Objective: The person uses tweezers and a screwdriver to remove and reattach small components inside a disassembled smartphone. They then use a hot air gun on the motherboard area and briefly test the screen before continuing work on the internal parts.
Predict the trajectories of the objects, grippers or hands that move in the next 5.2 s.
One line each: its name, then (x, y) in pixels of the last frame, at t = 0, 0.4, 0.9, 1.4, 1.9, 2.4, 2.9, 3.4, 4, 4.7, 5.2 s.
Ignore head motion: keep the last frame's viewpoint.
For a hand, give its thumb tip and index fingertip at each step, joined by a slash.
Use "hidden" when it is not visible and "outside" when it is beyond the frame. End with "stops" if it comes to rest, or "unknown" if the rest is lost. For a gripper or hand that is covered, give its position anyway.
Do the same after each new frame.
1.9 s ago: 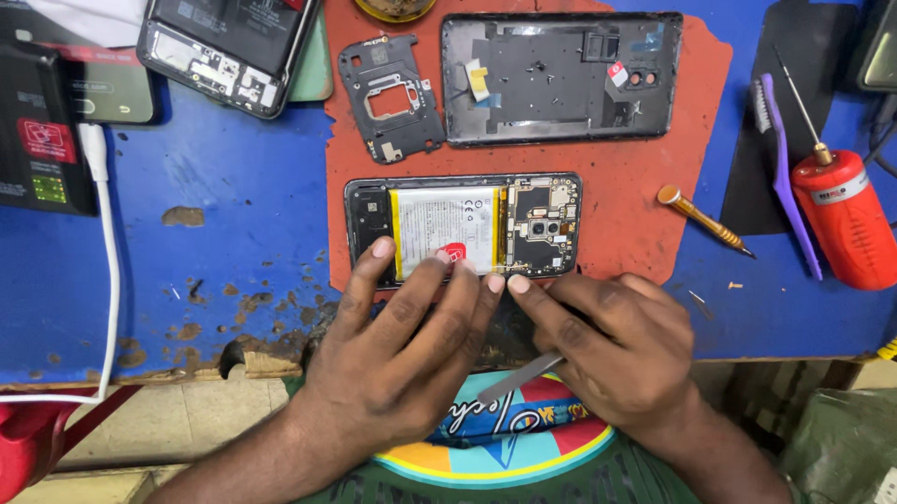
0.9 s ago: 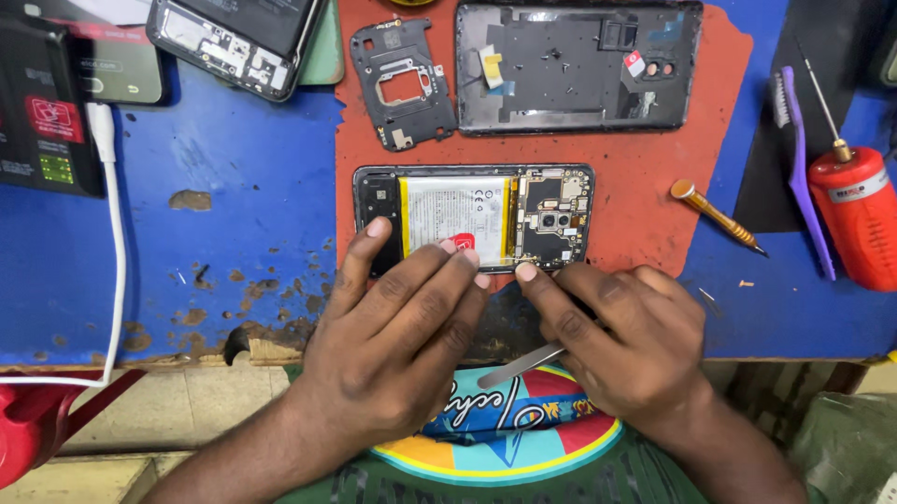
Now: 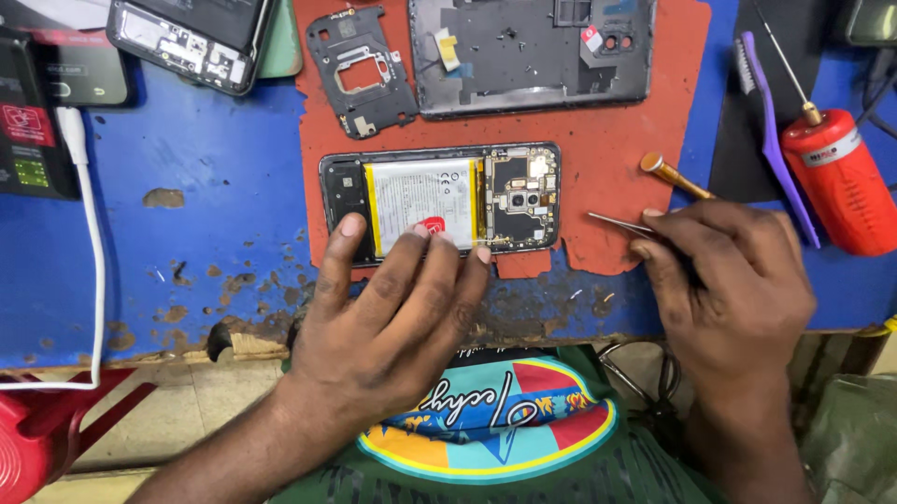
metal tweezers: (634, 228) (655, 228) stops
gold precision screwdriver: (684, 182) (673, 186) (824, 78) (788, 84) (626, 276) (613, 268) (612, 269) (609, 269) (508, 279) (508, 266) (500, 267)
right hand: (634, 239)/(660, 219) (672, 197)/(696, 190) (801, 92)/outside (738, 107)/(842, 78) (603, 266)/(687, 273) (583, 268)/(666, 269) (589, 265)/(668, 271) (587, 263)/(667, 273) (527, 296)/(565, 285) (510, 271)/(537, 260) (512, 298)/(531, 274)

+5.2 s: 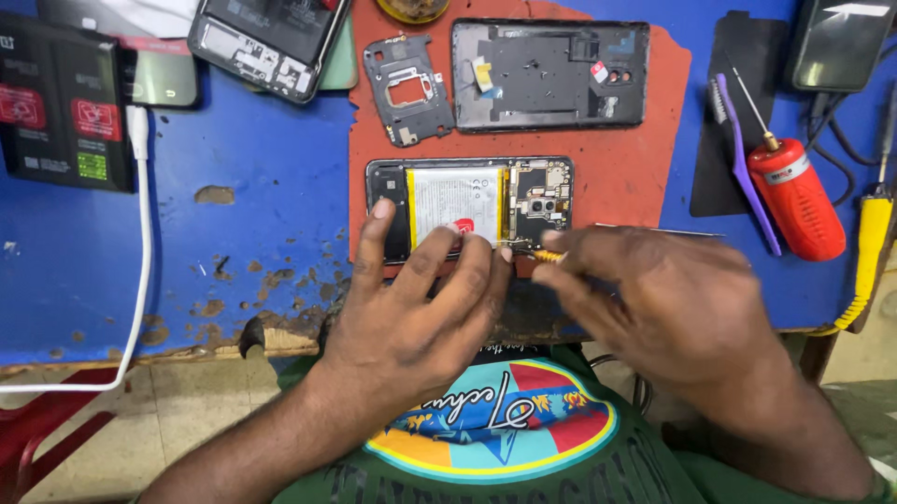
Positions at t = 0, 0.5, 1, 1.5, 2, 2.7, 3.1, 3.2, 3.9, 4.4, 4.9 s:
gold precision screwdriver: (552, 258) (551, 255) (797, 114) (752, 158) (585, 266) (593, 285) (589, 291) (586, 291) (636, 278) (595, 268) (562, 267)
left hand: (479, 309)/(493, 254) (482, 311)/(497, 253) (477, 304)/(495, 259) (463, 305)/(480, 268) (468, 297)/(451, 280) (467, 294)/(448, 283) (466, 292)/(450, 280) (464, 292)/(450, 280) (466, 292)/(466, 260) (462, 291)/(471, 253) (461, 292)/(469, 253)
right hand: (548, 292)/(565, 270) (548, 285)/(579, 250) (718, 138)/(825, 97) (699, 161)/(798, 155) (556, 279)/(635, 255) (560, 296)/(645, 274) (554, 299)/(637, 278) (550, 296)/(635, 274) (588, 268)/(679, 256) (551, 264)/(630, 241) (526, 268)/(586, 247)

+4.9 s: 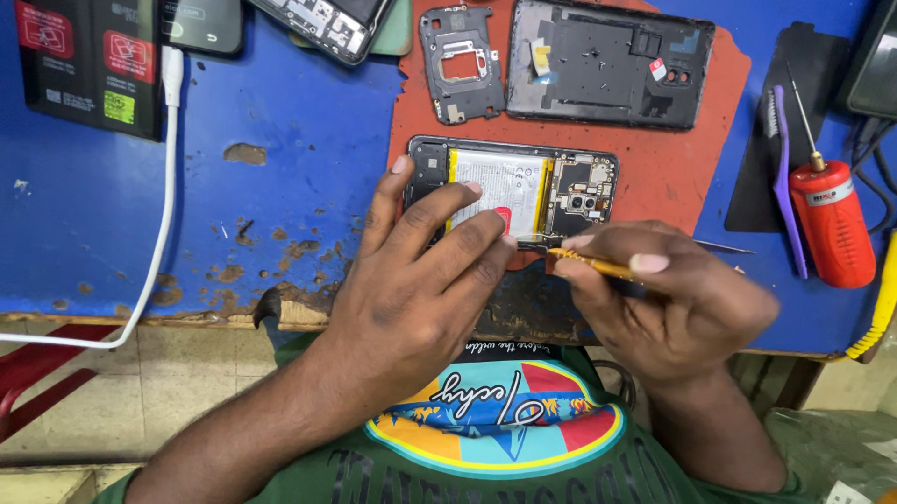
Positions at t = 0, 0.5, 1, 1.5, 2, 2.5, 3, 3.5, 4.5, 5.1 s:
gold precision screwdriver: (603, 265) (566, 261) (564, 261) (674, 258) (783, 255) (771, 271) (753, 272) stops
left hand: (489, 282)/(500, 243) (484, 285)/(499, 249) (481, 287)/(497, 248) (449, 275)/(492, 224) (443, 290)/(480, 241) (472, 288)/(509, 241) (493, 285)/(527, 239) (498, 288)/(531, 233) (488, 286)/(535, 232) (493, 289)/(527, 240)
right hand: (561, 263)/(633, 245) (559, 282)/(599, 261) (550, 286)/(564, 260) (555, 304)/(580, 282) (719, 237)/(813, 214) (721, 249)/(800, 250) (706, 255)/(778, 255) (702, 257)/(775, 257) (701, 252)/(770, 253) (712, 250)/(788, 248)

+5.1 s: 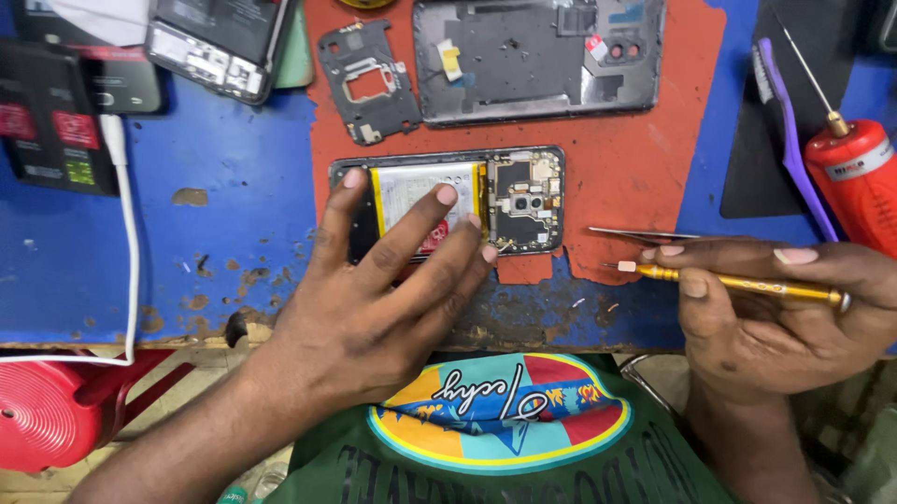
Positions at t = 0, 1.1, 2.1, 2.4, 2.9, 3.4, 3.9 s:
opened smartphone with silver and yellow battery: (448, 204) (449, 238) (475, 276) (480, 314) (568, 285) (591, 270) (578, 328)
gold precision screwdriver: (732, 283) (716, 202) (758, 220) stops
left hand: (448, 306)/(480, 255) (452, 288)/(448, 169) (461, 329)/(423, 160) (426, 363)/(434, 191) (445, 323)/(446, 119) (434, 332)/(474, 167) (458, 344)/(509, 165)
right hand: (698, 255)/(792, 250) (744, 224)/(760, 230) (493, 324)/(552, 267) (495, 334)/(538, 284) (708, 288)/(532, 199) (725, 261)/(538, 215) (719, 264)/(511, 249)

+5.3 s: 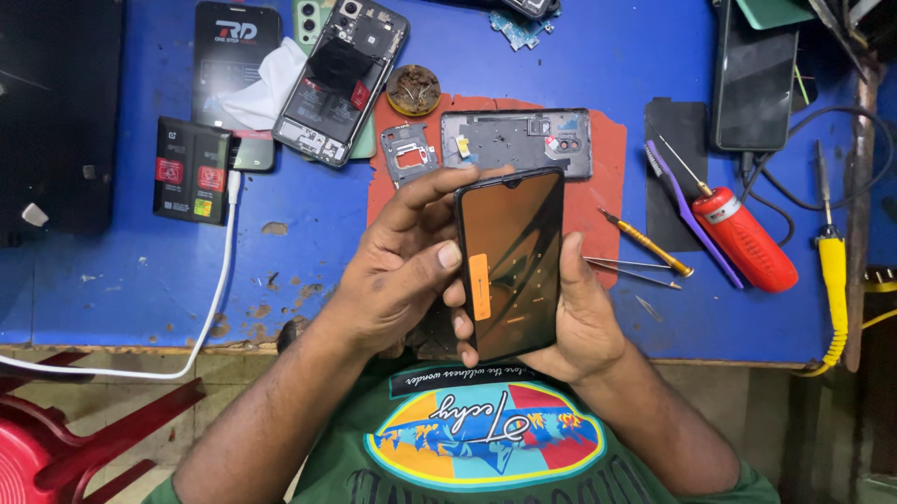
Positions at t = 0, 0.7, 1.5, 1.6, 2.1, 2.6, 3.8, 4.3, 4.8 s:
opened smartphone with silver and yellow battery: (512, 263) (511, 259) (506, 264) (504, 266) (503, 268) (501, 270) (484, 263) (474, 274) (474, 274)
metal tweezers: (628, 267) (628, 267) (628, 267) (628, 267) (628, 267) (628, 267) (628, 267) (624, 245) (620, 228)
black motherboard cover plate: (409, 155) (409, 155) (409, 155) (409, 155) (409, 155) (409, 155) (409, 155) (395, 185) (368, 191)
left hand: (456, 248)/(471, 173) (458, 262)/(468, 160) (452, 261)/(460, 168) (450, 259)/(460, 172) (444, 259)/(455, 178) (444, 261)/(454, 180) (389, 242)/(379, 187) (405, 222)/(387, 140) (367, 198)/(352, 149)
right hand: (584, 233)/(469, 242) (579, 227)/(472, 240) (573, 228)/(469, 251) (571, 228)/(469, 251) (568, 231)/(464, 261) (570, 232)/(465, 262) (483, 317)/(472, 237) (544, 307)/(547, 234) (648, 255)/(635, 230)

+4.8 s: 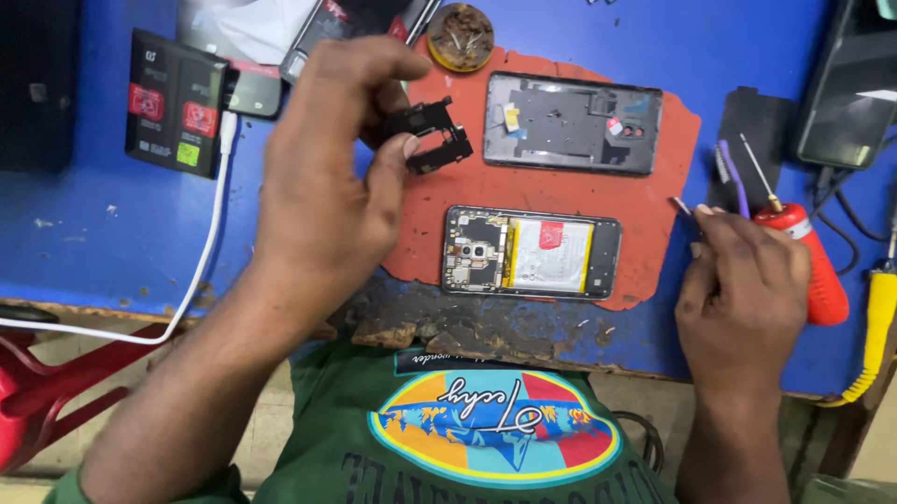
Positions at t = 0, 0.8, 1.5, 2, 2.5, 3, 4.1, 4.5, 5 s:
opened smartphone with silver and yellow battery: (531, 253) (515, 242) (503, 236) (499, 238) (498, 232) (495, 234) (489, 236) stops
metal tweezers: (687, 211) (699, 233) stops
black motherboard cover plate: (428, 137) (489, 240) (456, 231) (453, 234) (462, 235) (447, 239) (442, 242) stops
left hand: (406, 137)/(409, 67) (398, 197)/(391, 149) (428, 270)/(433, 219) (434, 269)/(442, 186) (430, 261)/(432, 169) (442, 290)/(436, 189) (439, 290)/(432, 193) (436, 284)/(430, 193) (431, 282)/(442, 192)
right hand: (705, 245)/(704, 216) (501, 297)/(514, 239) (485, 297)/(472, 233) (484, 296)/(465, 234) (487, 295)/(466, 232) (491, 294)/(468, 230) (486, 291)/(463, 225) stops

